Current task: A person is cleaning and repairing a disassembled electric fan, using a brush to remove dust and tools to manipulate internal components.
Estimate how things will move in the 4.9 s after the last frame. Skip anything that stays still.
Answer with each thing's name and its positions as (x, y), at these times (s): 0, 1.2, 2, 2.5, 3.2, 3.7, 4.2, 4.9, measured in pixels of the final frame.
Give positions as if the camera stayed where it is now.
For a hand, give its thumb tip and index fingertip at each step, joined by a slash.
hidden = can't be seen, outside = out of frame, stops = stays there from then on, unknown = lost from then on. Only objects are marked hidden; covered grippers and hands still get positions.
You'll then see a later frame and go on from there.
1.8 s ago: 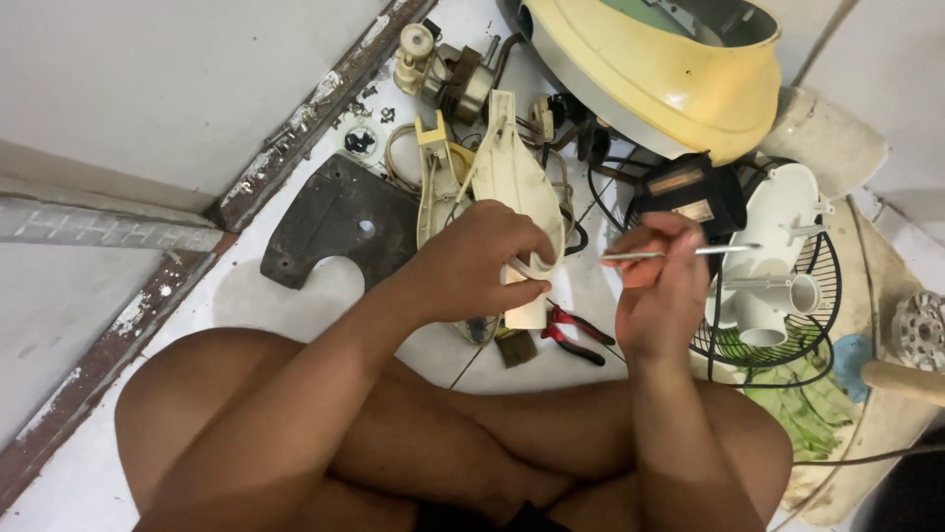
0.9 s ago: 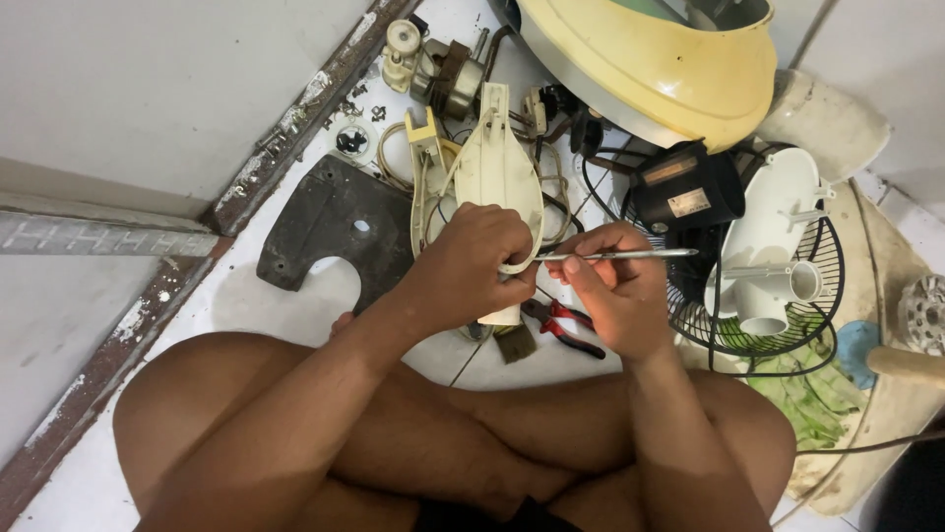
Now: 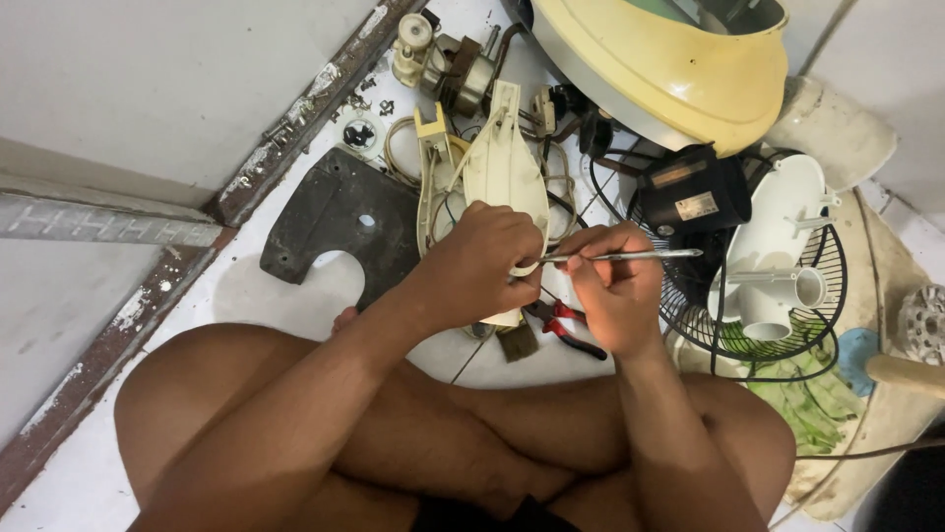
cream plastic housing cover: (505, 185) (501, 181) (500, 184) (498, 181) (499, 180) (498, 181) (501, 186) (516, 206)
metal screwdriver shaft: (622, 256) (624, 265) (618, 270) (612, 272) (590, 285) (638, 254) (611, 231) (589, 226)
left hand: (541, 271)/(511, 273) (545, 271)/(515, 274) (541, 277)/(515, 276) (538, 278)/(514, 273) (536, 289)/(514, 271) (540, 262)/(507, 268) (544, 280)/(512, 283) (558, 333)/(543, 316)
right hand: (573, 258)/(588, 262) (562, 268)/(576, 272) (562, 263)/(574, 267) (556, 266)/(568, 270) (544, 281)/(558, 287) (585, 253)/(601, 255) (575, 232)/(579, 229) (544, 230)/(539, 225)

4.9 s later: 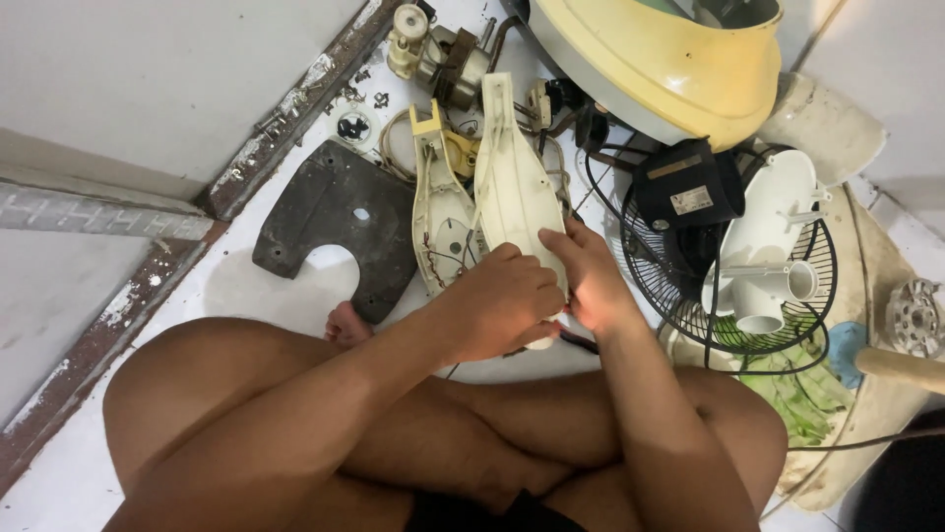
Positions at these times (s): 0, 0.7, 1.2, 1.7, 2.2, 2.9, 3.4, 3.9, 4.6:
cream plastic housing cover: (515, 204) (509, 211) (417, 228) (473, 285) (487, 253) (424, 280) stops
metal screwdriver shaft: (587, 224) (565, 219) (576, 267) (532, 271) (606, 279) (556, 390) (626, 339) (606, 309) (567, 320)
black screwdriver handle: hidden hidden (520, 274) (556, 274) (598, 274) (536, 408) (515, 386) (514, 347) (504, 337)
left hand: (557, 330)/(542, 313) (477, 141)/(484, 113) (380, 122)/(414, 118) (457, 201)/(464, 184) (465, 208)/(459, 196) (548, 421)/(553, 375) (531, 387)/(541, 357) (530, 353)/(536, 325) (525, 334)/(533, 307)
right hand: (542, 229)/(536, 224) (533, 268)/(532, 231) (558, 277)/(557, 280) (531, 287)/(532, 266) (594, 276)/(591, 268) (537, 406)/(537, 381) (652, 332)/(649, 327) (638, 305)/(634, 298) (541, 329)/(539, 317)

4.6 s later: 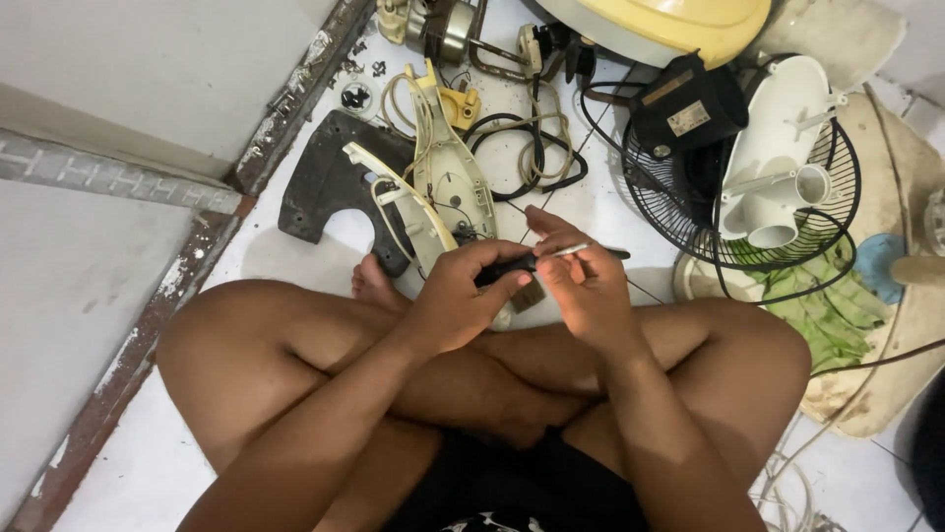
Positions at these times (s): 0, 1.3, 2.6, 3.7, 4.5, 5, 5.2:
cream plastic housing cover: (415, 222) (435, 252) (523, 288) (504, 302) (510, 311) stops
metal screwdriver shaft: (563, 253) (570, 221) (541, 276) (527, 278) (550, 291) (544, 286) (540, 288)
black screwdriver handle: (503, 270) (574, 288) (567, 337) (549, 347) (568, 340) (559, 336) (569, 357)
left hand: (525, 269)/(532, 247) (382, 153)/(333, 130) (511, 215)/(524, 176) (498, 247)/(529, 217) (504, 282)/(542, 246) (506, 274)/(542, 223) (502, 263)/(535, 220)
right hand: (539, 262)/(538, 255) (573, 245)/(554, 226) (550, 320)/(544, 268) (544, 330)/(537, 279) (567, 330)/(553, 289) (572, 336)/(576, 280) (561, 334)/(564, 298)

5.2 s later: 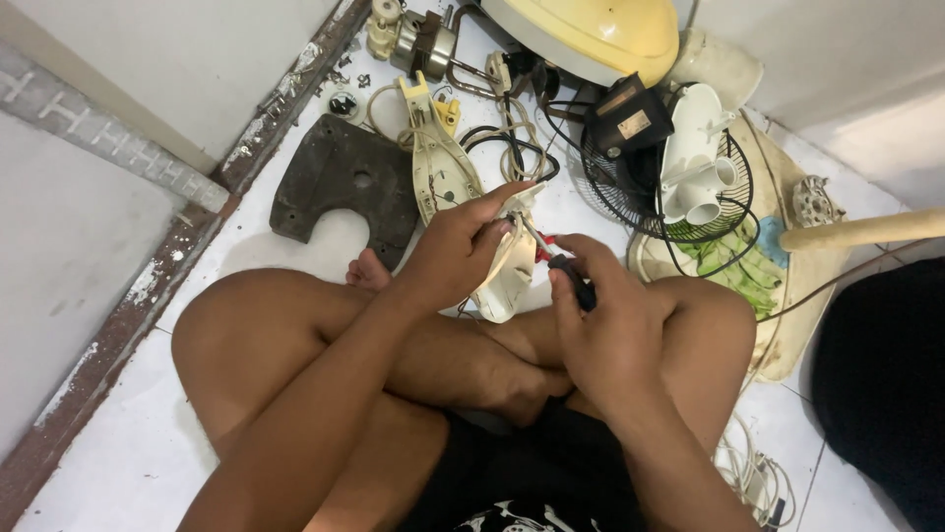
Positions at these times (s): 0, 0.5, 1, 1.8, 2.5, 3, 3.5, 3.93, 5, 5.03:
cream plastic housing cover: (508, 262) (509, 261) (509, 258) (507, 256) (507, 257) (507, 258) (507, 258) (511, 260) (494, 230) (497, 226)
metal screwdriver shaft: (536, 238) (536, 239) (537, 235) (531, 229) (531, 228) (531, 229) (534, 234) (531, 235) (523, 253) (524, 255)
black screwdriver handle: (576, 282) (573, 281) (570, 278) (567, 267) (571, 277) (574, 276) (569, 275) (552, 272) hidden hidden
left hand: (498, 224)/(525, 183) (501, 228)/(525, 183) (500, 225)/(524, 178) (495, 217)/(516, 174) (494, 224)/(519, 171) (496, 225)/(521, 173) (499, 226)/(523, 174) (500, 234)/(528, 182) (478, 205)/(464, 151) (480, 208)/(467, 155)
right hand: (557, 277)/(559, 242) (566, 276)/(577, 233) (561, 278)/(573, 236) (573, 263)/(572, 224) (550, 283)/(569, 230) (548, 276)/(566, 219) (551, 263)/(545, 244) (548, 264)/(528, 218) (539, 278)/(514, 233) (538, 280)/(513, 234)

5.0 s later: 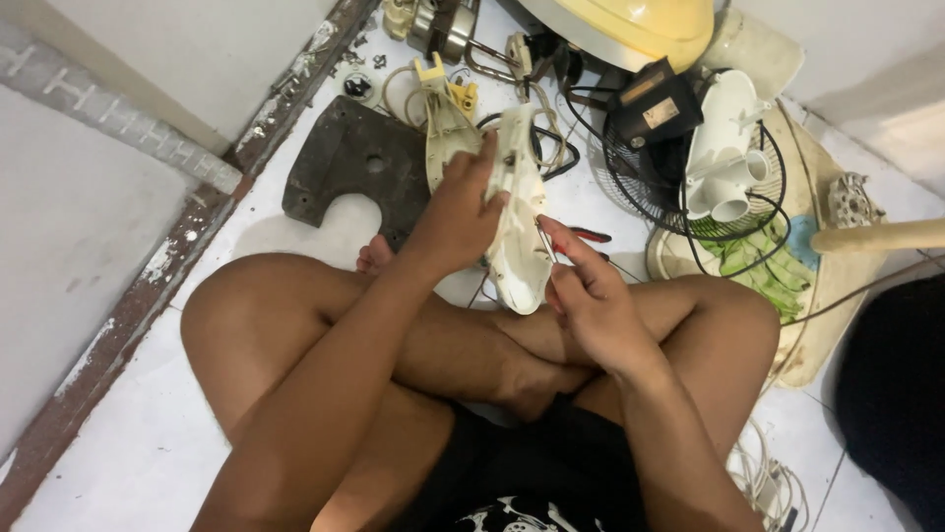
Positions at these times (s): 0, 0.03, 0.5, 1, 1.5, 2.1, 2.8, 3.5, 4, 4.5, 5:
cream plastic housing cover: (517, 219) (519, 215) (532, 197) stops
metal screwdriver shaft: (546, 244) (547, 246) (535, 256) (547, 256) (579, 241) (585, 223) (574, 224) stops
black screwdriver handle: hidden hidden (560, 317) (571, 318) (590, 300) (576, 275) (565, 277) stops
left hand: (502, 192)/(490, 135) (504, 196)/(493, 141) (533, 226)/(543, 219) (527, 230)/(538, 225) (497, 199)/(496, 196) (373, 167)/(370, 165) (242, 148)/(245, 163) (237, 153)/(241, 159) stops
right hand: (561, 271)/(538, 223) (560, 273)/(537, 224) (549, 277)/(533, 226) (567, 275)/(542, 223) (589, 263)/(572, 228) (584, 243)/(573, 219) (574, 243)/(562, 223) stops

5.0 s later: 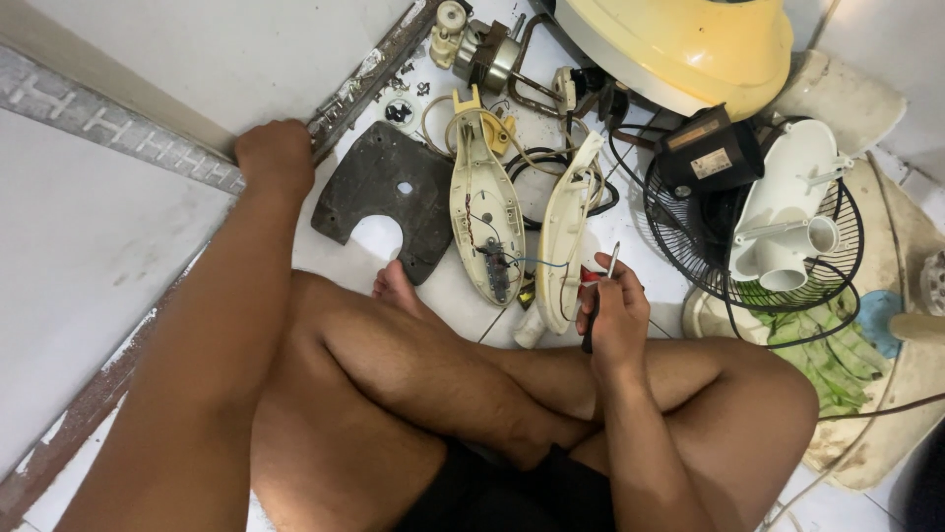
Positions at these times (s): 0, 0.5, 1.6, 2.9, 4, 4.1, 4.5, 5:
cream plastic housing cover: (563, 236) (563, 236) (563, 236) (563, 236) (586, 241) (573, 263) (549, 276) (546, 301)
metal screwdriver shaft: (613, 260) (613, 261) (606, 267) (622, 262) (583, 317) (570, 336) (528, 347) (600, 311)
black screwdriver handle: (592, 316) (593, 318) (588, 326) (599, 320) (581, 344) (571, 363) (551, 374) (607, 366)
left hand: (284, 155)/(288, 159) (284, 152)/(288, 159) (298, 147)/(301, 155) (301, 139)/(302, 143) (545, 235)/(529, 192) (570, 226)/(551, 189) (532, 242)/(532, 186) (555, 251)/(580, 215)
right hand: (607, 281)/(596, 257) (606, 282)/(596, 258) (601, 288)/(589, 265) (617, 283)/(604, 262) (546, 333)/(565, 340) (536, 350)/(556, 361) (521, 359)/(536, 384) (589, 354)/(606, 300)

